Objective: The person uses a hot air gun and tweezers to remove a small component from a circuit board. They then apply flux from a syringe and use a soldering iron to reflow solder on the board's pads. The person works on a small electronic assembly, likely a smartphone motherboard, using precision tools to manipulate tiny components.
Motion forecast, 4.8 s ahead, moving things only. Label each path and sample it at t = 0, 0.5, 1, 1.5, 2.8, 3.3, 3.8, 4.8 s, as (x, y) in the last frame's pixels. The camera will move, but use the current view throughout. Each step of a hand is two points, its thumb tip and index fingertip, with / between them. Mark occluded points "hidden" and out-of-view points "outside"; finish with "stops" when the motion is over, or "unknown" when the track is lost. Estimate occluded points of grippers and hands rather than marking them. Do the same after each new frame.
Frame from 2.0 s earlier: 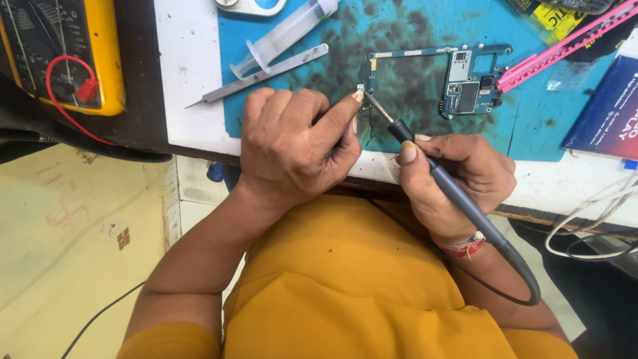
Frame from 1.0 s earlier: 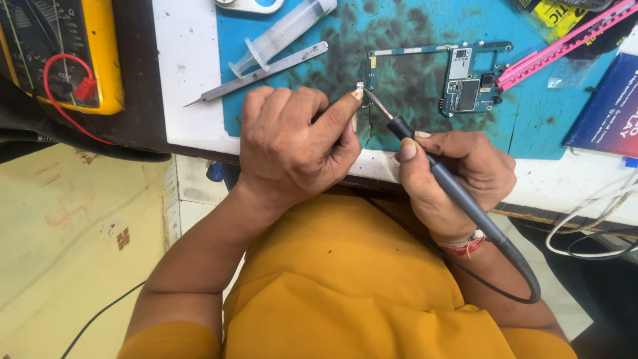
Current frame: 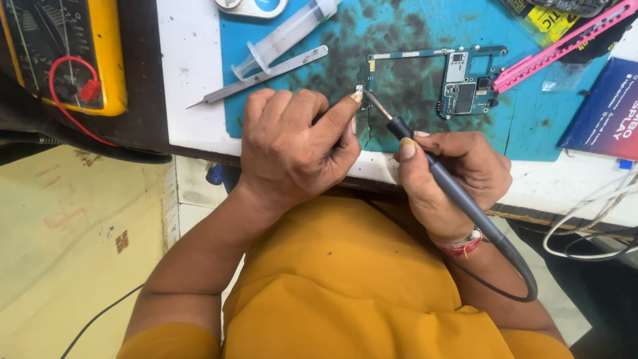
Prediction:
grey soldering iron: (445, 182) (446, 179) (446, 181) (445, 180) (446, 182) (445, 182) (464, 186) (553, 244)
right hand: (409, 142)/(423, 147) (410, 139)/(425, 146) (412, 140)/(426, 147) (410, 140)/(426, 147) (408, 143)/(424, 150) (409, 143)/(425, 149) (438, 154)/(456, 152) (528, 189)/(534, 186)

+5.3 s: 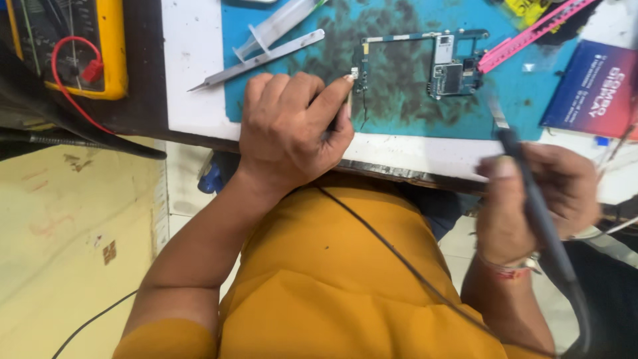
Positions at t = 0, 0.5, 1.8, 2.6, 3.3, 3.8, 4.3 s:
grey soldering iron: (533, 199) (441, 164) (428, 170) stops
right hand: (505, 156)/(523, 153) (403, 129)/(423, 127) (391, 132)/(412, 131) stops

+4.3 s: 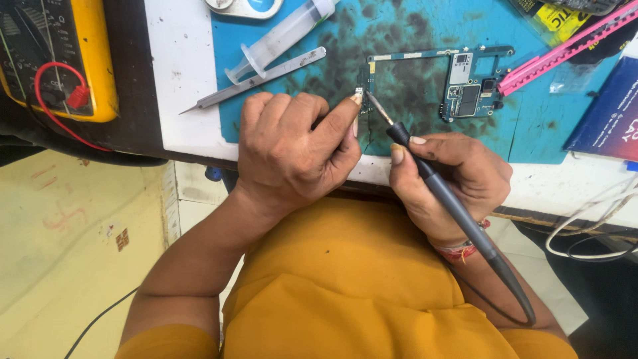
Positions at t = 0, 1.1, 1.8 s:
grey soldering iron: (440, 190) (450, 192) (494, 121)
left hand: (347, 121)/(356, 98) (347, 121)/(356, 97) (348, 131)/(344, 114)
right hand: (401, 147)/(421, 148) (407, 147)/(429, 150) (438, 53)/(452, 62)

